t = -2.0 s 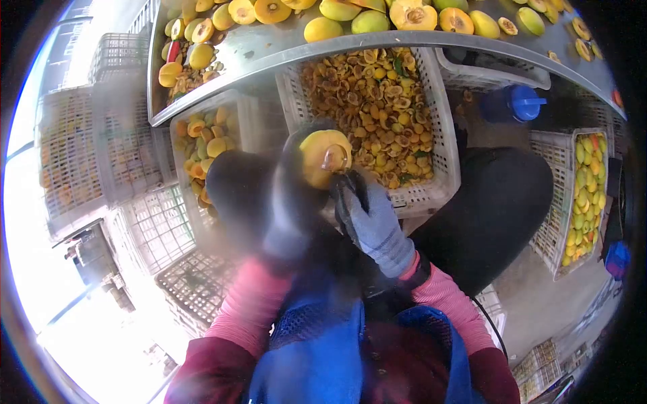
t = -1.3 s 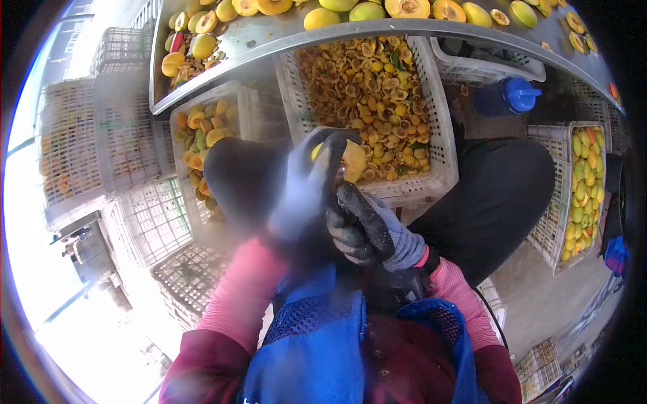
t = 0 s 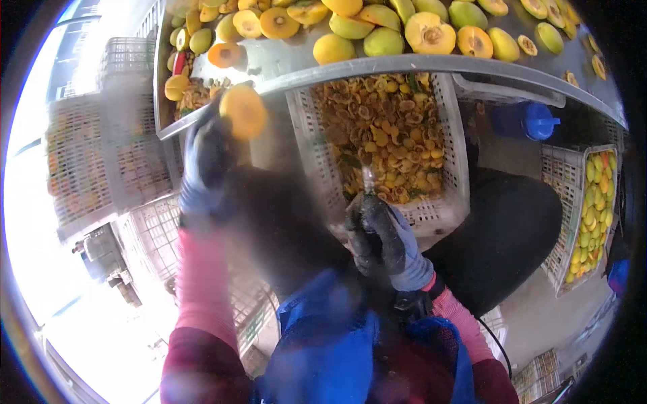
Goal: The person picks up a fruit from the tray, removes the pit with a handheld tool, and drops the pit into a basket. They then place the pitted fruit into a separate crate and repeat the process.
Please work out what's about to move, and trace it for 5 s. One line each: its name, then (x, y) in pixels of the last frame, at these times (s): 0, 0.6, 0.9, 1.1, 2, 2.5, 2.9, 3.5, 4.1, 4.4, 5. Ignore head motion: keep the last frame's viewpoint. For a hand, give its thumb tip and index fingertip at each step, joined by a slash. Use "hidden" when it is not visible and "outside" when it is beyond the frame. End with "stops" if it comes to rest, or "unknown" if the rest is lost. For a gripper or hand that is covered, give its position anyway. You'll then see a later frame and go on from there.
metal pitting tool: (368, 192) (350, 225) (354, 238) (357, 242) (364, 203) (354, 211) (364, 222) (372, 259) (370, 196) (372, 188) (400, 182)
yellow peach half: (243, 111) (329, 209) (346, 219) (346, 223) hidden hidden hidden hidden hidden hidden hidden
orange peach half: (225, 55) (225, 55) (225, 55) (225, 55) (305, 135) (354, 190) (363, 204) (365, 222) hidden hidden hidden
yellow peach half: (279, 23) (279, 23) (279, 23) (279, 23) (279, 23) (279, 23) (279, 23) (279, 23) (279, 23) (279, 23) (341, 157)
peach pit: hidden (341, 216) (350, 225) (350, 230) (365, 188) hidden hidden hidden hidden hidden hidden
peach pit: hidden hidden hidden hidden hidden (349, 199) (365, 209) (368, 243) (370, 182) (371, 176) (408, 168)
left hand: (244, 123)/(240, 93) (320, 200)/(334, 171) (336, 209)/(351, 184) (336, 211)/(353, 192) (234, 74)/(216, 61) (341, 178)/(346, 158) (342, 196)/(359, 175) (359, 221)/(357, 191) (244, 28)/(224, 11) (266, 41)/(250, 31) (346, 162)/(323, 125)
right hand: (367, 210)/(352, 214) (353, 239)/(353, 214) (353, 249)/(343, 252) (360, 244)/(347, 275) (372, 204)/(352, 232) (356, 232)/(351, 214) (361, 239)/(362, 217) (382, 246)/(373, 286) (375, 203)/(355, 220) (377, 193)/(357, 212) (384, 210)/(381, 192)

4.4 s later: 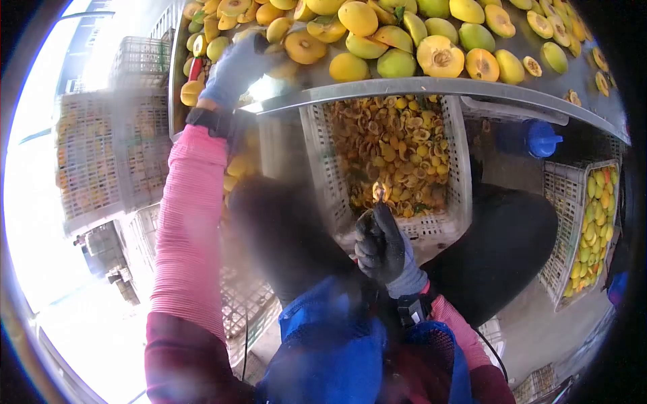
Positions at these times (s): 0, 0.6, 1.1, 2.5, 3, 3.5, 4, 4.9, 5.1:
metal pitting tool: (380, 202) (407, 199) (411, 222) (367, 245) (399, 225) (387, 234) (373, 249) (371, 244) (370, 250)
yellow peach half: (304, 46) (355, 173) (365, 247) (362, 235) (371, 241) (350, 231) (361, 238) (367, 238) (363, 233)
peach pit: (380, 191) (415, 185) (416, 207) hidden hidden hidden hidden hidden hidden
left hand: (284, 56)/(269, 44) (360, 179)/(339, 143) (364, 236)/(374, 211) (357, 223)/(369, 210) (371, 251)/(359, 207) (362, 237)/(347, 207) (367, 234)/(356, 210) (370, 232)/(376, 221) (372, 230)/(381, 224)
right hand: (384, 208)/(365, 225) (391, 224)/(389, 207) (404, 242)/(390, 230) (370, 257)/(366, 235) (387, 244)/(385, 220) (379, 256)/(385, 228) (366, 266)/(370, 243) (371, 253)/(363, 246) (376, 256)/(363, 278)

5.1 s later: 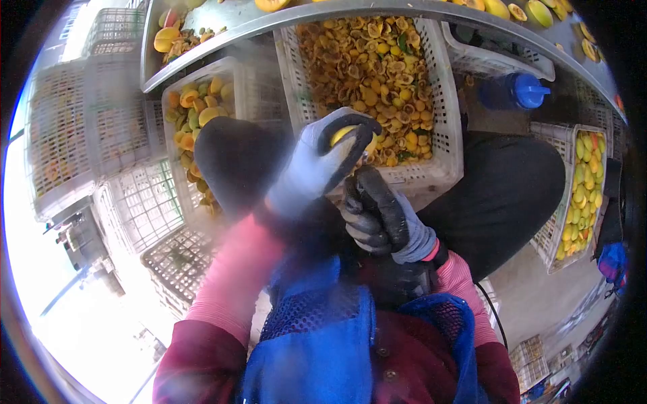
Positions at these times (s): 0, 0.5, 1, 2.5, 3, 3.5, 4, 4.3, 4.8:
metal pitting tool: (362, 167) (362, 170) (361, 181) (379, 119) (355, 150) (357, 168) (366, 175) (380, 165) (364, 144)
yellow peach half: (353, 141) (359, 145) (369, 153) hidden hidden hidden hidden hidden hidden
yellow peach half: (272, 3) (272, 3) (272, 3) (331, 54) (351, 123) (361, 144) (368, 148) (270, 143) hidden
peach pit: hidden hidden hidden hidden (354, 130) (358, 152) (363, 158) (376, 144) (361, 129)
left hand: (365, 131)/(374, 133) (370, 133)/(380, 129) (368, 141)/(378, 140) (344, 49)/(332, 30) (337, 113)/(337, 98) (358, 137)/(360, 125) (354, 128)/(363, 124) (277, 143)/(244, 121) outside
right hand: (369, 175)/(356, 202) (378, 166)/(362, 203) (372, 172)/(373, 206) (371, 138)/(358, 132) (358, 171)/(361, 143) (359, 186)/(349, 171) (377, 166)/(381, 206) (393, 159)/(383, 199) (373, 148)/(357, 172)

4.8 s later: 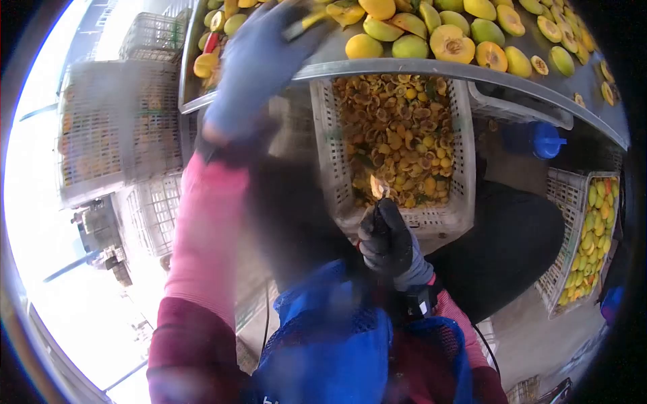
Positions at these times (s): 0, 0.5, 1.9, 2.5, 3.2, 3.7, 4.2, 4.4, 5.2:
metal pitting tool: (380, 200) (397, 172) (416, 182) (407, 189) (388, 216) (386, 224) (379, 240) (382, 245) (395, 196)
yellow peach half: hidden hidden (387, 169) (381, 186) (386, 195) (394, 207) (375, 213) (379, 214) hidden
large peach half: (452, 44) (427, 44) (412, 37) stops
green peach half: (409, 47) (394, 43) (383, 51) stops
peach pit: hidden hidden (393, 171) (391, 188) (388, 202) (391, 212) (385, 222) (383, 227) (396, 184)
left hand: (321, 29)/(308, 13) (431, 33)/(442, 12) (372, 173)/(384, 139) (383, 190)/(374, 166) (375, 198)/(366, 177) (382, 199)/(387, 178) (387, 210)/(397, 196) (364, 193)/(387, 192) (313, 53)/(290, 34)
right hand: (388, 203)/(371, 225) (402, 181)/(384, 201) (408, 198)/(394, 198) (393, 210)/(404, 196) (387, 236)/(400, 211) (383, 244)/(380, 228) (392, 232)/(378, 263) (397, 233)/(384, 267) (399, 201)/(378, 220)

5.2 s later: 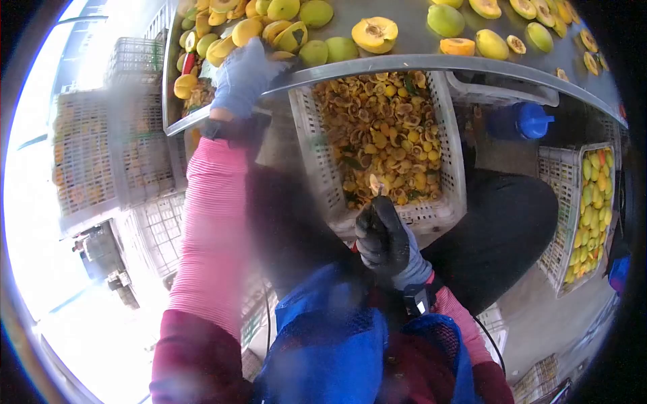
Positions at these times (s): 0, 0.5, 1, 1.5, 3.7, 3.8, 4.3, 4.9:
metal pitting tool: (379, 197) (385, 191) (349, 209) (362, 223) hidden (344, 183) (368, 190) (357, 186)
yellow peach half: (277, 57) (291, 82) (338, 182) (353, 206) hidden hidden hidden hidden
peach pit: (379, 185) (387, 177) (354, 194) (367, 208) hidden hidden hidden hidden
peach pit: hidden hidden hidden hidden (345, 174) (346, 169) (374, 178) (361, 175)
left hand: (284, 63)/(260, 47) (295, 83)/(287, 76) (339, 190)/(335, 172) (352, 204)/(354, 186) (229, 89)/(230, 72) (249, 69)/(247, 50) (291, 65)/(271, 42) (292, 178)/(307, 166)
right hand: (384, 201)/(365, 222) (392, 200)/(366, 226) (354, 220)/(347, 210) (366, 236)/(356, 226) (349, 183)/(326, 189) (348, 172)/(329, 174) (371, 200)/(366, 191) (349, 229)/(343, 201)

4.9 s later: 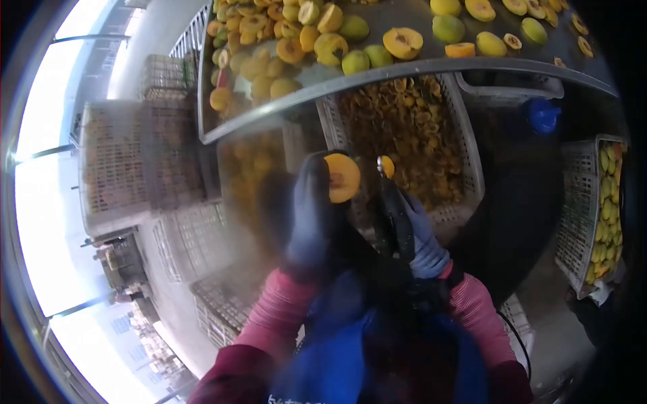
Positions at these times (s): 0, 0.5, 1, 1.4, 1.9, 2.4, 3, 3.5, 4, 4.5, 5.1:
metal pitting tool: (383, 177) (413, 183) (412, 188) (367, 224) (398, 191) (415, 205) (383, 225) (379, 231) (399, 210) (387, 199) (387, 172)
yellow peach half: (340, 178) (375, 211) (347, 190) (371, 200) (375, 195) (369, 202) (378, 207) (381, 211) (349, 208) hidden hidden
orange peach half: hidden hidden hidden hidden hidden hidden hidden hidden hidden (252, 63) (360, 138)
peach pit: (386, 167) (417, 169) (417, 175) hidden hidden hidden hidden hidden hidden hidden hidden
peach pit: hidden hidden hidden hidden hidden (368, 202) (378, 212) (389, 202) (400, 191) hidden hidden
left hand: (327, 165)/(339, 158) (364, 201)/(365, 179) (353, 195)/(351, 169) (375, 201)/(368, 178) (369, 194)/(377, 185) (375, 203)/(365, 179) (379, 207)/(371, 186) (377, 207)/(379, 192) (341, 202)/(338, 190) (267, 108)/(251, 113) (352, 151)/(360, 120)
right hand: (377, 215)/(371, 192) (394, 207)/(396, 188) (400, 208)/(395, 206) (367, 250)/(360, 232) (384, 215)/(393, 198) (389, 226)/(397, 211) (383, 238)/(387, 218) (392, 226)/(381, 257) (404, 211)/(392, 242) (399, 200)/(384, 226) (393, 186)/(383, 183)

